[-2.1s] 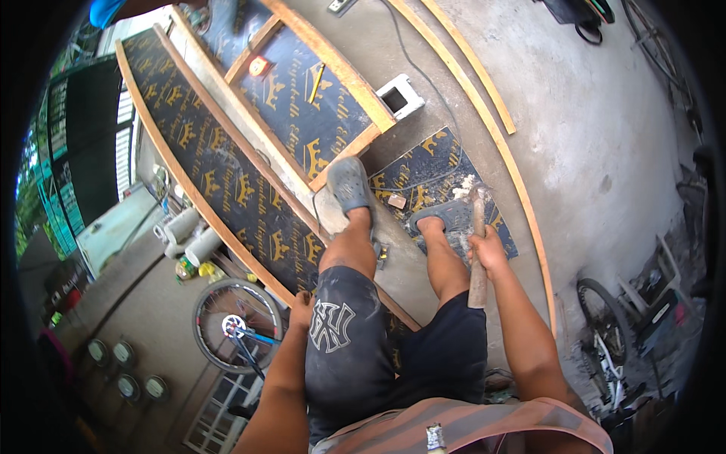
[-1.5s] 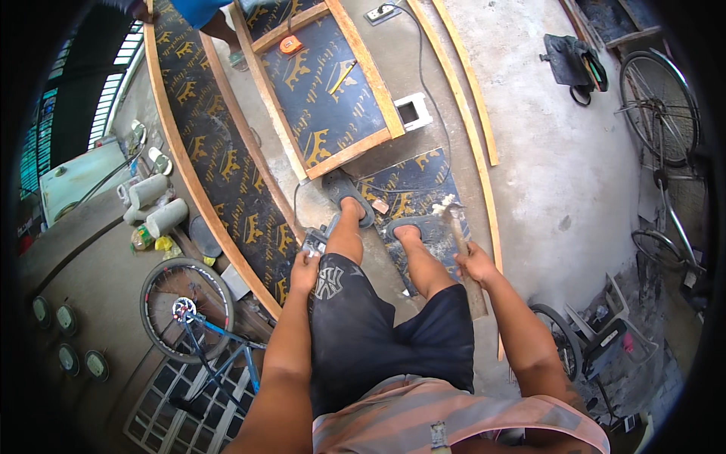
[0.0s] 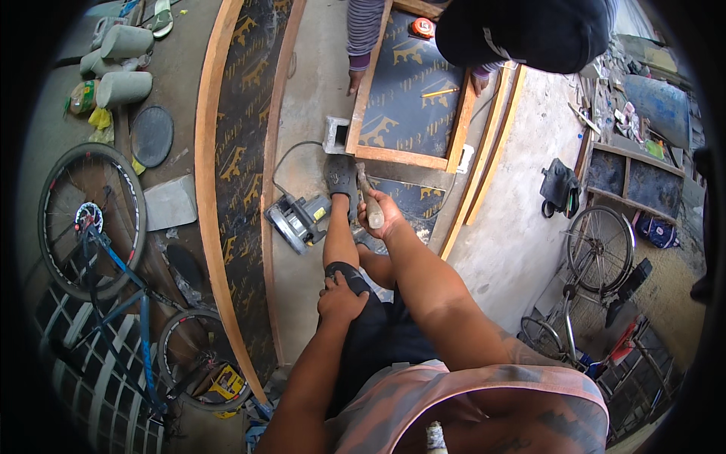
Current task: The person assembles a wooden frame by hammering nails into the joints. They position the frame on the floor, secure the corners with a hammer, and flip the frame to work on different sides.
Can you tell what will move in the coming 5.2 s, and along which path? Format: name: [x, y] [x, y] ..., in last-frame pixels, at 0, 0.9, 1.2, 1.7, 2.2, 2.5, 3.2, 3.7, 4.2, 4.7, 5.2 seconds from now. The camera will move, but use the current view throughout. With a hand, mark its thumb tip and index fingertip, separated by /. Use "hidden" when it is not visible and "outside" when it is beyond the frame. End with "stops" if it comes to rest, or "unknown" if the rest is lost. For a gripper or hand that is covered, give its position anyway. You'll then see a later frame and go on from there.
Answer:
claw hammer with wooden handle: [366, 191] [324, 136] [301, 107] [295, 114] [288, 116] [314, 135] [300, 129] [327, 139] [329, 142] [340, 136] [439, 208]
left hand: [365, 294]/[334, 270] [378, 276]/[343, 254] [372, 268]/[339, 248] [374, 254]/[345, 238] [377, 253]/[352, 239] [378, 252]/[352, 239] [376, 257]/[349, 242] [377, 256]/[351, 242] [378, 256]/[349, 239] [371, 257]/[340, 237] [366, 254]/[335, 235]
right hand: [371, 186]/[363, 196] [346, 153]/[343, 143] [342, 126]/[341, 115] [341, 127]/[336, 110] [329, 127]/[329, 109] [336, 134]/[338, 123] [339, 136]/[335, 121] [357, 133]/[338, 129] [360, 140]/[338, 136] [376, 151]/[365, 136] [438, 239]/[435, 234]

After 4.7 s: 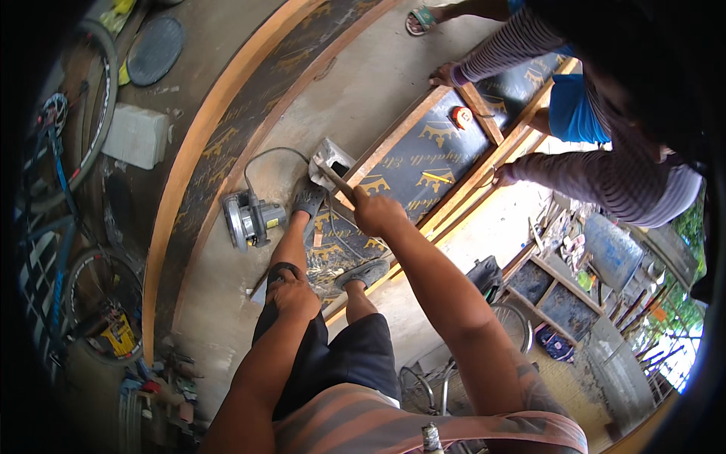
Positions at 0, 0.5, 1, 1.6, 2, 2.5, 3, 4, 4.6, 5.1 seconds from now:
claw hammer with wooden handle: [338, 182] [384, 275] [398, 306] [376, 326] [373, 300] [384, 267] [369, 295] [375, 318] [373, 301] [387, 301]
left hand: [315, 298]/[291, 267] [310, 293]/[288, 264] [326, 296]/[309, 270] [360, 284]/[355, 261] [348, 310]/[340, 290] [304, 344]/[295, 309] [301, 330]/[298, 296] [310, 367]/[291, 354] [278, 417]/[255, 404] [295, 331]/[298, 301]
right hand: [363, 215]/[359, 193] [373, 301]/[371, 294] [387, 323]/[385, 316] [367, 330]/[363, 330] [362, 316]/[359, 312] [371, 293]/[374, 291] [363, 297]/[356, 296] [371, 322]/[366, 317] [362, 311]/[360, 306] [381, 304]/[374, 302]

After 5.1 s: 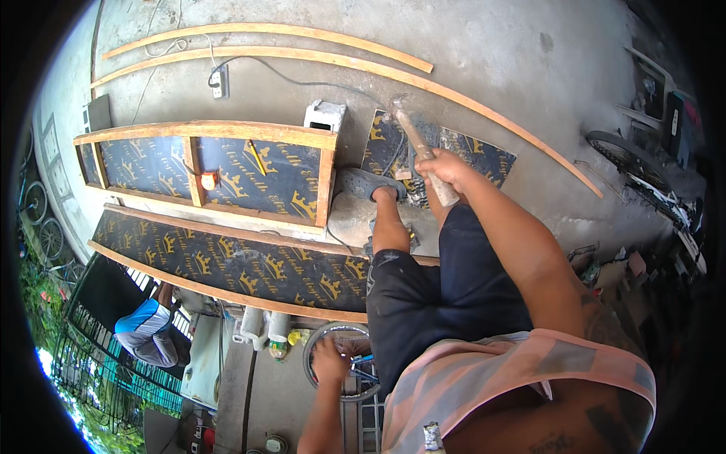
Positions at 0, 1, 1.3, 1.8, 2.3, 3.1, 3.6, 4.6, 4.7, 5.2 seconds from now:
claw hammer with wooden handle: [417, 145] [355, 174] [375, 167] [349, 177] [377, 182] [297, 148] [292, 142] [351, 184] [355, 183] [381, 182]
left hand: [349, 347]/[335, 339] [409, 289]/[379, 278] [388, 291]/[351, 280] [356, 240]/[331, 234] [334, 164]/[315, 156] [330, 165]/[322, 165] [335, 163]/[319, 163] [320, 164]/[310, 170] [320, 164]/[311, 171] [319, 170]/[305, 171]
right hand: [415, 168]/[419, 166] [383, 188]/[386, 173] [409, 185]/[407, 170] [384, 193]/[383, 182] [367, 197]/[373, 197] [331, 142]/[322, 130] [320, 135]/[313, 120] [340, 193]/[341, 197] [340, 193]/[342, 197] [372, 193]/[376, 194]

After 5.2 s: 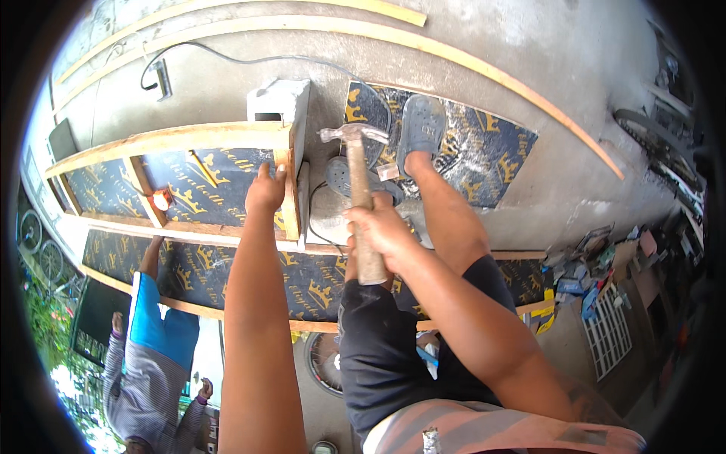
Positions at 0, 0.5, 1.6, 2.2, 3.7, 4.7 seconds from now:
claw hammer with wooden handle: [360, 191] [495, 150] [319, 87] [316, 106] [351, 36] [397, 18]
left hand: [283, 169]/[269, 170] [321, 306]/[318, 307] [384, 181]/[369, 156] [362, 114]/[324, 72] [369, 112]/[326, 69] [387, 111]/[347, 76]
right hand: [345, 210]/[353, 208] [485, 174]/[489, 169] [330, 128]/[346, 116] [343, 127]/[352, 110] [335, 68]/[355, 63] [379, 64]/[395, 58]

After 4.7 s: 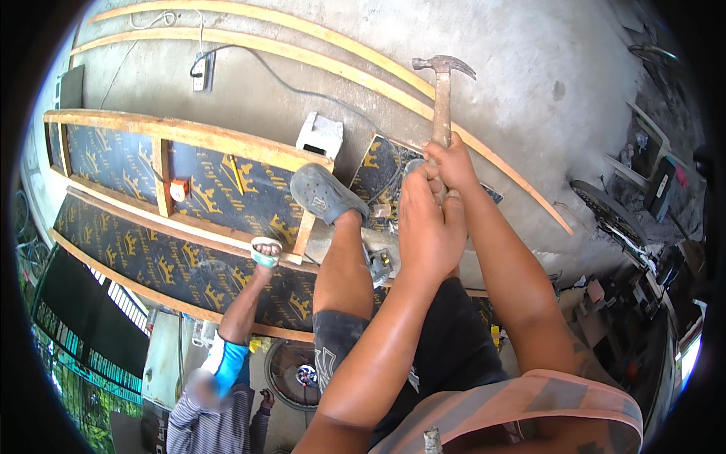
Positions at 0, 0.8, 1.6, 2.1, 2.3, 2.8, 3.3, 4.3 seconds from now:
claw hammer with wooden handle: [442, 113] [441, 211] [373, 155] [362, 157] [443, 74] [455, 94] [408, 124] [433, 180]
left hand: [448, 195]/[434, 171] [432, 280]/[415, 258] [437, 220]/[418, 198] [434, 208]/[419, 185] [442, 219]/[424, 195] [441, 224]/[421, 200] [444, 223]/[422, 200] [432, 233]/[413, 216]
right hand: [423, 144]/[431, 139] [435, 235]/[439, 223] [384, 180]/[391, 172] [374, 176]/[383, 168] [409, 103]/[422, 103] [413, 119]/[424, 121] [382, 151]/[390, 150] [435, 202]/[439, 192]

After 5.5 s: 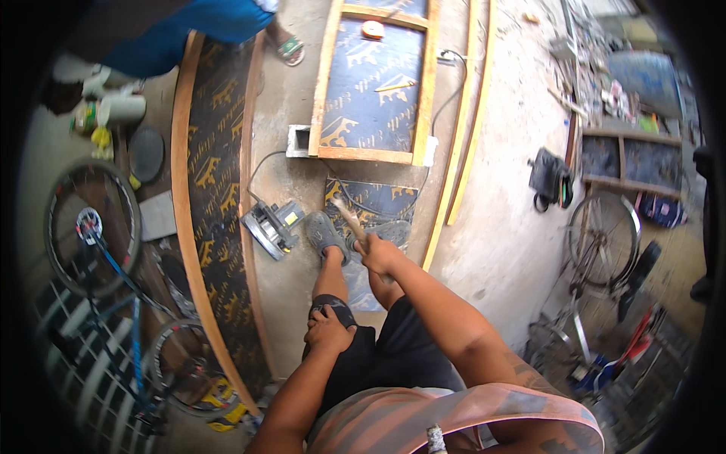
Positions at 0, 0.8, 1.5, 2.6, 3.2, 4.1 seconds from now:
claw hammer with wooden handle: [356, 229] [274, 151] [284, 152] [452, 230] [425, 226] [340, 189]
cigarette: hidden hidden hidden hidden [498, 339] [324, 343]
left hand: [352, 329]/[322, 306] [362, 322]/[335, 309] [359, 318]/[333, 306] [391, 357]/[362, 364] [490, 313]/[479, 338] [330, 343]/[320, 338]
right hand: [365, 255]/[371, 241] [283, 143]/[288, 137] [297, 147]/[299, 141] [465, 264]/[470, 263] [460, 243]/[462, 233] [365, 197]/[368, 183]

